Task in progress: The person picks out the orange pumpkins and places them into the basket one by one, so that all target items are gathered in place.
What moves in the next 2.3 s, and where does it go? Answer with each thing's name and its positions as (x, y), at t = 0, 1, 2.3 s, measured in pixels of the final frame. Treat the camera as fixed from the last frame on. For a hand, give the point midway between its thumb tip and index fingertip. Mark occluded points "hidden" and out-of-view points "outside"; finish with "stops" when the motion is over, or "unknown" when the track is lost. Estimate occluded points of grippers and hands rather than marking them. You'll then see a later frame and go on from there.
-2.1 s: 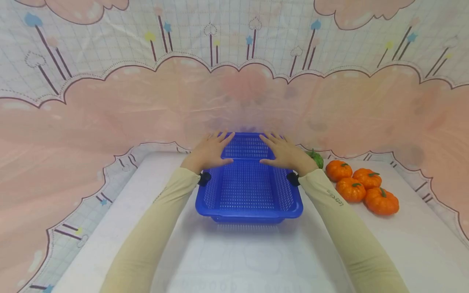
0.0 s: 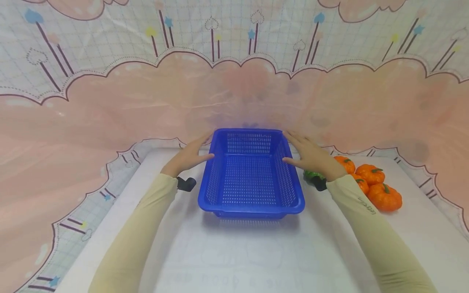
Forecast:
left hand: (209, 142) (202, 154) (204, 160)
right hand: (278, 146) (302, 154) (348, 169)

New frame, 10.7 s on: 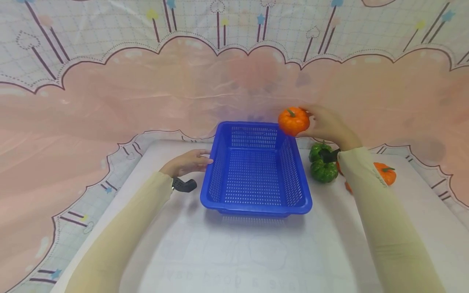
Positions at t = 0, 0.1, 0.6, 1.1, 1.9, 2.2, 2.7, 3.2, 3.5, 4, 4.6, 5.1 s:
orange pumpkin: hidden (290, 122) (275, 130) (260, 139) (247, 150) (243, 158) (236, 167) (232, 178) (232, 185) (234, 192) stops

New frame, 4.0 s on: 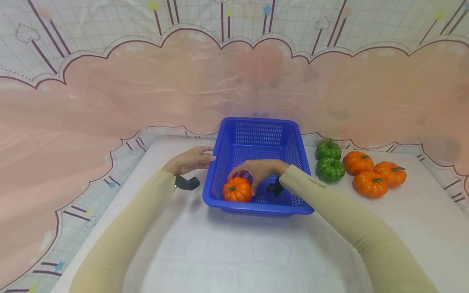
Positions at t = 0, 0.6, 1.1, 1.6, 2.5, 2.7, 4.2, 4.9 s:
right hand: (233, 188) (233, 189) (233, 189) (233, 187) (233, 188) (233, 188) (236, 172) (236, 158)

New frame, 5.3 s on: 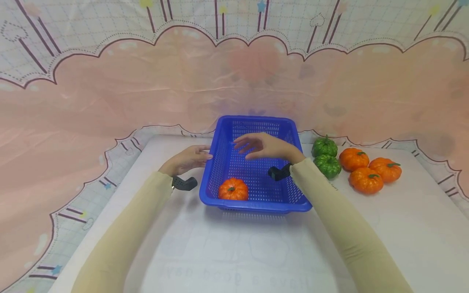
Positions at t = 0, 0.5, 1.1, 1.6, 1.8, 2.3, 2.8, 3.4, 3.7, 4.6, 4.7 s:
right hand: (235, 151) (244, 147) (259, 146) (275, 147) (281, 147) (296, 148) (317, 151) (344, 155) (352, 158) (370, 170) (372, 170)

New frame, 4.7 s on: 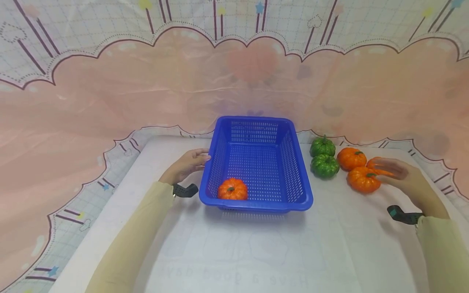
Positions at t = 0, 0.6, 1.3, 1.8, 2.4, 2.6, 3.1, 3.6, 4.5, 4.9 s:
right hand: (369, 169) (370, 173) (369, 175) (368, 176) (367, 177) (367, 177) (366, 178) stops

